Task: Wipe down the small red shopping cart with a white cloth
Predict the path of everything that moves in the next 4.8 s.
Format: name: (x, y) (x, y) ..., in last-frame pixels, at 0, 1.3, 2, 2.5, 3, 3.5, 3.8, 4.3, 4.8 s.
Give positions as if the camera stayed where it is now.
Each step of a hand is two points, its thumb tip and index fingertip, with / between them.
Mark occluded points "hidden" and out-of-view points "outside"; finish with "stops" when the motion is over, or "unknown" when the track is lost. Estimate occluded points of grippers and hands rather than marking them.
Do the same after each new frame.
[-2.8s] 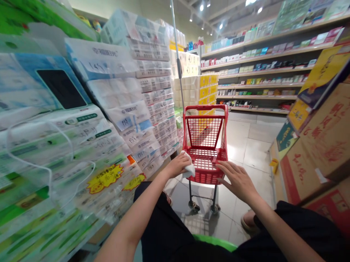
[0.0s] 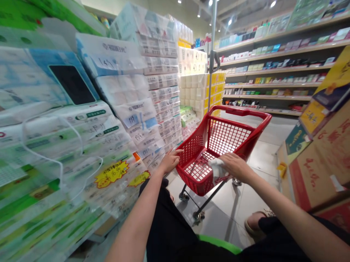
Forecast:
small red shopping cart: (216, 154) (220, 154) (219, 154) (217, 153) (219, 154) (228, 154) (231, 154) (231, 154) (228, 153)
white cloth: (218, 169) (246, 145) (241, 147) (212, 168) (233, 159) (234, 181) (235, 185) (222, 181) (228, 182)
left hand: (178, 159)/(180, 165) (206, 176)/(202, 173) (207, 176)/(203, 173) (208, 177)/(207, 168) (201, 177)/(196, 165) (219, 180)/(215, 164) (223, 183)/(223, 167) (215, 179)/(222, 163) (219, 175)/(227, 170)
right hand: (221, 165)/(218, 162) (248, 148)/(245, 139) (243, 152)/(237, 143) (214, 174)/(208, 164) (235, 164)/(230, 156) (227, 184)/(219, 172) (242, 187)/(237, 172) (225, 183)/(223, 171) (237, 184)/(237, 177)

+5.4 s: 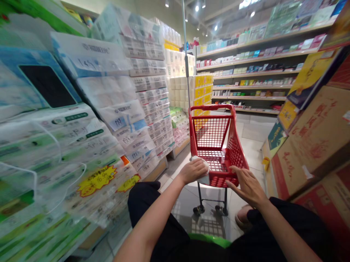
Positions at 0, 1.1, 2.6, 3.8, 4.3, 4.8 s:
white cloth: (201, 171) (200, 162) (209, 171) (204, 164) (204, 170) (219, 176)
left hand: (210, 176)/(209, 172) (207, 163)/(207, 159) (231, 188)/(229, 177) (182, 156)/(186, 153) (204, 155)/(205, 151) (216, 174)/(220, 169)
right hand: (229, 182)/(229, 169) (234, 165)/(232, 166) (227, 173)/(223, 165) (223, 153)/(219, 153) (203, 162)/(199, 153) (230, 174)/(220, 167)

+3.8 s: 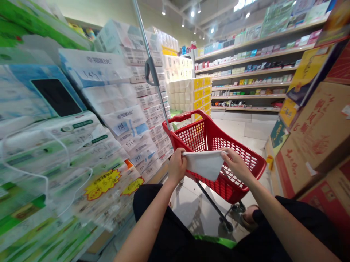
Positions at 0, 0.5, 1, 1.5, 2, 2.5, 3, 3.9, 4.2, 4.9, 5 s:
small red shopping cart: (212, 154) (212, 154) (212, 154) (214, 154) (213, 154) (209, 155) (203, 154) (198, 154) (199, 153) stops
white cloth: (205, 164) (204, 170) (220, 175) (212, 171) (176, 137) (183, 146) (183, 149) (183, 170) (189, 174) (194, 182) (197, 182)
left hand: (183, 157)/(186, 154) (203, 155)/(204, 151) (217, 173)/(220, 168) (224, 182)/(224, 175) (186, 142)/(187, 141) (193, 152)/(196, 154) (187, 154)/(191, 156) (188, 177)/(187, 171) (203, 178)/(200, 175) (192, 165)/(195, 163) (191, 166)/(194, 163)
right hand: (223, 152)/(219, 153) (203, 162)/(199, 153) (230, 173)/(221, 167) (239, 177)/(235, 180) (236, 177)/(234, 182) (210, 183)/(205, 172) (227, 179)/(232, 177) (205, 175)/(208, 171) (207, 174)/(206, 167) (194, 182)/(196, 179) (198, 183)/(200, 180)

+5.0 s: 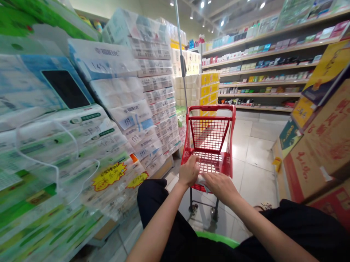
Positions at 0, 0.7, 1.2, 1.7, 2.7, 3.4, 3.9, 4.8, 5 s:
small red shopping cart: (209, 153) (207, 154) (205, 154) (202, 154) (202, 152) (211, 150) (213, 151) stops
white cloth: (202, 180) (225, 149) (221, 177) (222, 178) (222, 155) (235, 167) (218, 176) (227, 174) (235, 174)
left hand: (197, 164)/(200, 162) (210, 188)/(200, 185) (209, 182)/(200, 181) (222, 189)/(213, 174) (223, 195)/(209, 168) (208, 179)/(205, 165) (215, 177)/(216, 160) (220, 182)/(219, 161) (223, 183)/(221, 162)
right hand: (203, 182)/(205, 179) (226, 148)/(222, 146) (222, 181)/(218, 177) (225, 180)/(218, 174) (222, 156)/(219, 153) (236, 169)/(235, 168) (222, 176)/(221, 172) (238, 181)/(232, 169) (243, 179)/(238, 169)

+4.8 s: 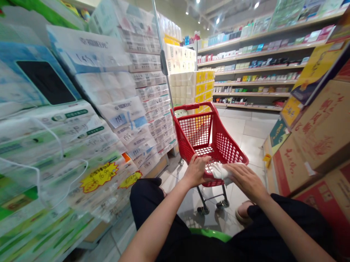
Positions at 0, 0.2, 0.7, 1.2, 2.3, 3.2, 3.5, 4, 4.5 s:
white cloth: (220, 171) (228, 171) (212, 177) (212, 174) (212, 163) (198, 149) (195, 149) (173, 138) (194, 151)
left hand: (213, 179)/(212, 159) (216, 180)/(214, 159) (213, 190)/(215, 160) (234, 174)/(231, 169) (230, 181)/(228, 174) (215, 157)/(214, 152) (209, 155)/(209, 151) (188, 142)/(188, 140) (208, 160)/(208, 157)
right hand: (230, 177)/(224, 166) (235, 175)/(231, 166) (218, 179)/(212, 169) (235, 161)/(227, 161) (238, 160)/(235, 159) (221, 165)/(226, 166) (232, 165)/(239, 169) (226, 171)/(230, 169) (209, 187)/(212, 162)

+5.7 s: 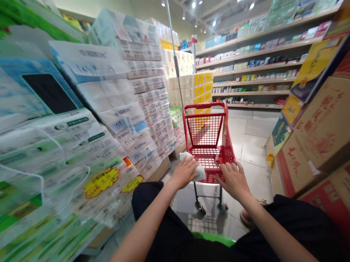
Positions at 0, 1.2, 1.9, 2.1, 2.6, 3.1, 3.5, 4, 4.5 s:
small red shopping cart: (208, 151) (205, 153) (210, 155) (213, 153) stops
white cloth: (194, 167) (201, 181) (199, 187) (208, 172) (224, 156) (209, 170) (224, 160) (206, 178) (216, 169)
left hand: (199, 173)/(200, 164) (195, 165)/(195, 161) (181, 161)/(183, 167) (192, 163)/(191, 169) (208, 175)/(201, 165) (202, 170)/(199, 163) (202, 172)/(198, 163) (208, 172)/(201, 160) (197, 183)/(193, 166)
right hand: (215, 175)/(219, 169) (202, 180)/(204, 178) (204, 182)/(206, 181) (210, 164)/(213, 166) (228, 151)/(227, 150) (212, 163)/(212, 163) (230, 157)/(226, 151) (206, 177)/(201, 169) (222, 165)/(217, 160)

